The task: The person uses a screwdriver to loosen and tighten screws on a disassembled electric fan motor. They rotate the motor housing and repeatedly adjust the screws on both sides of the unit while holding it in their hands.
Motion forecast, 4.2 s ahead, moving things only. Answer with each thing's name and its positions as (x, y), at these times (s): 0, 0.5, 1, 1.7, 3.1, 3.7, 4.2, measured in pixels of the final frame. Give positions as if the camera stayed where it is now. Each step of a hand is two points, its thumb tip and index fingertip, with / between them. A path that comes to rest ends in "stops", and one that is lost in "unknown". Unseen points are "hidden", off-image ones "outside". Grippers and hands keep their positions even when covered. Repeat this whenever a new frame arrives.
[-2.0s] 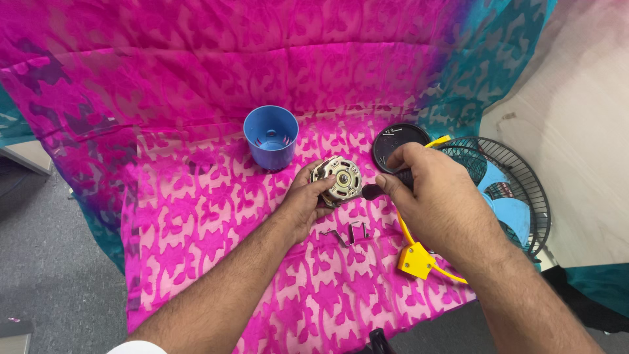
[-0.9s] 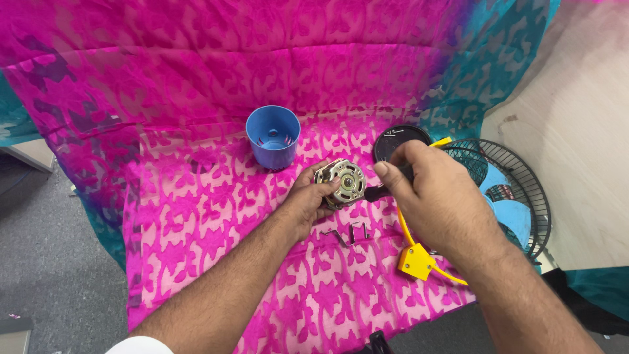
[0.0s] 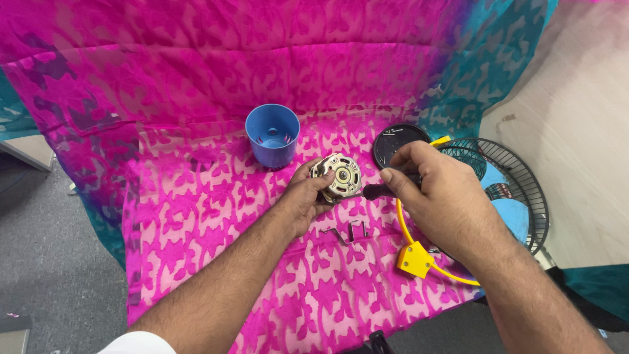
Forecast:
black-handled screwdriver: (380, 191) (385, 186) (381, 172) (380, 174) (374, 171) (376, 168) (380, 169)
right hand: (388, 182)/(400, 171) (364, 197)/(385, 165) (378, 167)/(416, 149) (417, 167)/(417, 150) (375, 163)/(401, 134) (376, 159)/(400, 130) (402, 159)/(408, 129)

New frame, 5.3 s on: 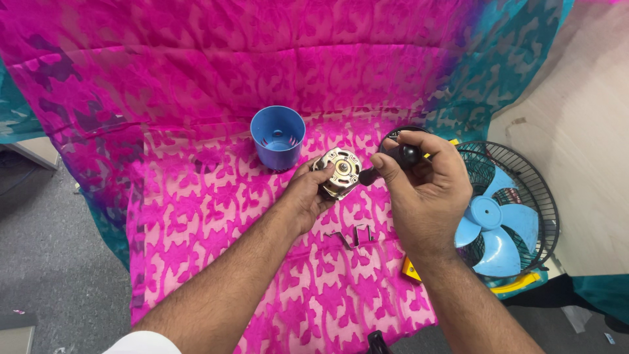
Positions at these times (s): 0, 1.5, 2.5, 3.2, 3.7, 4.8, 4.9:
black-handled screwdriver: (375, 172) (385, 164) (392, 151) (393, 153) (396, 155) (395, 147) (391, 152)
right hand: (379, 157)/(399, 137) (407, 151)/(413, 123) (410, 140)/(427, 101) (393, 148)/(409, 111) (393, 147)/(419, 112) (405, 136)/(410, 112) (391, 138)/(408, 108)

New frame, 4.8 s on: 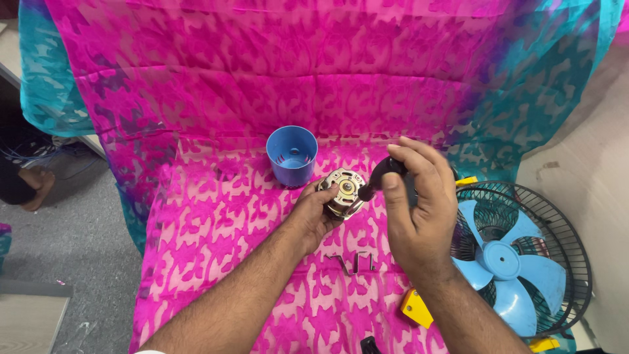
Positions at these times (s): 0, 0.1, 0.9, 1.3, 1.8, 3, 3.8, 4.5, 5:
metal fan motor: (343, 193) (344, 193) (345, 193) (345, 193) (342, 191) (347, 193) (344, 193) (348, 225) (348, 228)
black-handled screwdriver: (374, 184) (371, 187) (371, 181) (369, 183) (375, 179) (368, 214) (326, 212) stops
left hand: (335, 187)/(334, 181) (335, 187)/(335, 181) (338, 186)/(334, 181) (337, 186)/(334, 179) (333, 184)/(335, 181) (339, 186)/(336, 180) (328, 181)/(342, 193) (328, 211)/(356, 237) (333, 214)/(353, 253)
right hand: (387, 174)/(392, 152) (374, 174)/(393, 147) (359, 174)/(381, 146) (367, 170)/(381, 142) (392, 169)/(393, 141) (362, 232)/(374, 217) (349, 229)/(368, 205) (355, 244)/(370, 221) (357, 248)/(370, 222)

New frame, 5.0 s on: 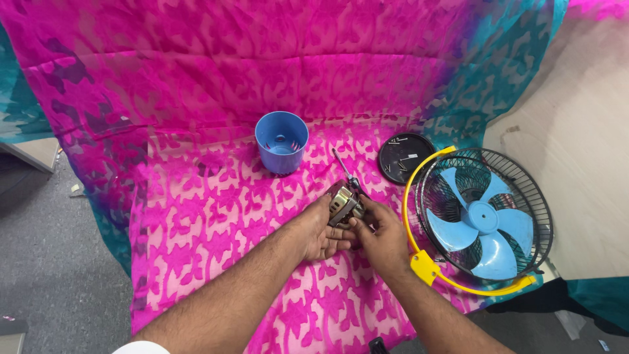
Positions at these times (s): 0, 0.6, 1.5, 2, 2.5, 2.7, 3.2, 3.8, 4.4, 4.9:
left hand: (326, 194)/(350, 228) (325, 193)/(350, 222) (324, 192)/(350, 222) (325, 192)/(350, 219) (325, 192)/(350, 220) (325, 192)/(351, 219) (324, 193)/(350, 221) (324, 194)/(349, 223) (323, 192)/(347, 227) (338, 198)/(337, 181)
right hand: (355, 222)/(364, 197) (354, 219)/(365, 208) (356, 214)/(363, 204) (359, 208)/(367, 200) (358, 208)/(365, 203) (358, 207)/(366, 197) (371, 217)/(373, 212) (373, 207)/(371, 204) (352, 214)/(356, 206) (348, 209)/(352, 198)

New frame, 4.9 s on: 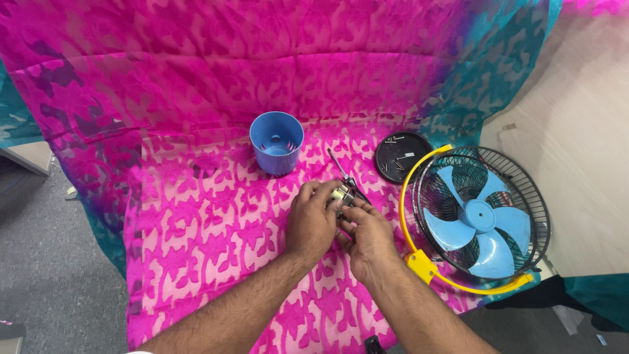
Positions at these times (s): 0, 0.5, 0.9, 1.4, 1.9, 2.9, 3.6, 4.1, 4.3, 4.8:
metal fan motor: (340, 201) (342, 206) (340, 211) (348, 212) (351, 207) (346, 200) (329, 200) (323, 194) (325, 203) (322, 213)
long silver screw: hidden hidden (348, 207) (355, 210) (369, 223) hidden hidden hidden hidden hidden
left hand: (337, 201)/(336, 183) (342, 199)/(340, 197) (335, 197)/(337, 197) (350, 210)/(343, 204) (362, 228)/(333, 183) (337, 225)/(358, 207) (334, 222)/(324, 181) (308, 174)/(327, 190) (314, 178)/(327, 208) (314, 196)/(312, 193)
right hand: (347, 211)/(352, 201) (350, 213)/(350, 204) (347, 211)/(350, 211) (360, 214)/(359, 216) (376, 226)/(373, 229) (372, 198)/(357, 199) (346, 200)/(341, 193) (343, 205)/(343, 177) (339, 211)/(339, 194) (330, 229)/(335, 210)

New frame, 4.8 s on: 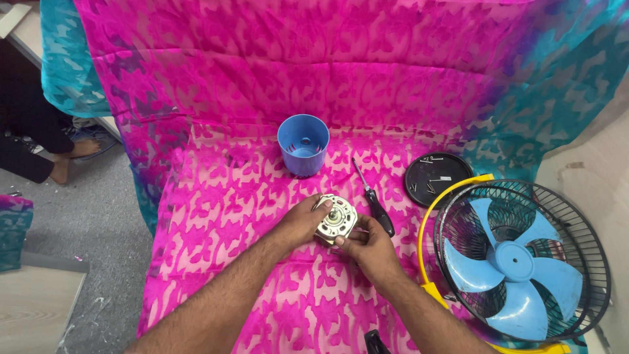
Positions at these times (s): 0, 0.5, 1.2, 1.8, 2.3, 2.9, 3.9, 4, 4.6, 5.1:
black-handled screwdriver: (371, 197) (371, 197) (388, 185) (393, 192) (385, 206) (381, 209) (382, 207) (380, 207) (374, 202) (371, 198)
left hand: (328, 201)/(329, 198) (345, 237)/(320, 195) (348, 242)/(332, 202) (345, 241)/(327, 205) stops
right hand: (338, 238)/(350, 219) (358, 229)/(362, 210) (391, 192)/(404, 177) (394, 192)/(428, 156) (383, 207)/(415, 171) (380, 208)/(411, 174) (386, 202)/(408, 174) (390, 193)/(402, 171) (385, 193)/(394, 164) (386, 188)/(391, 166)

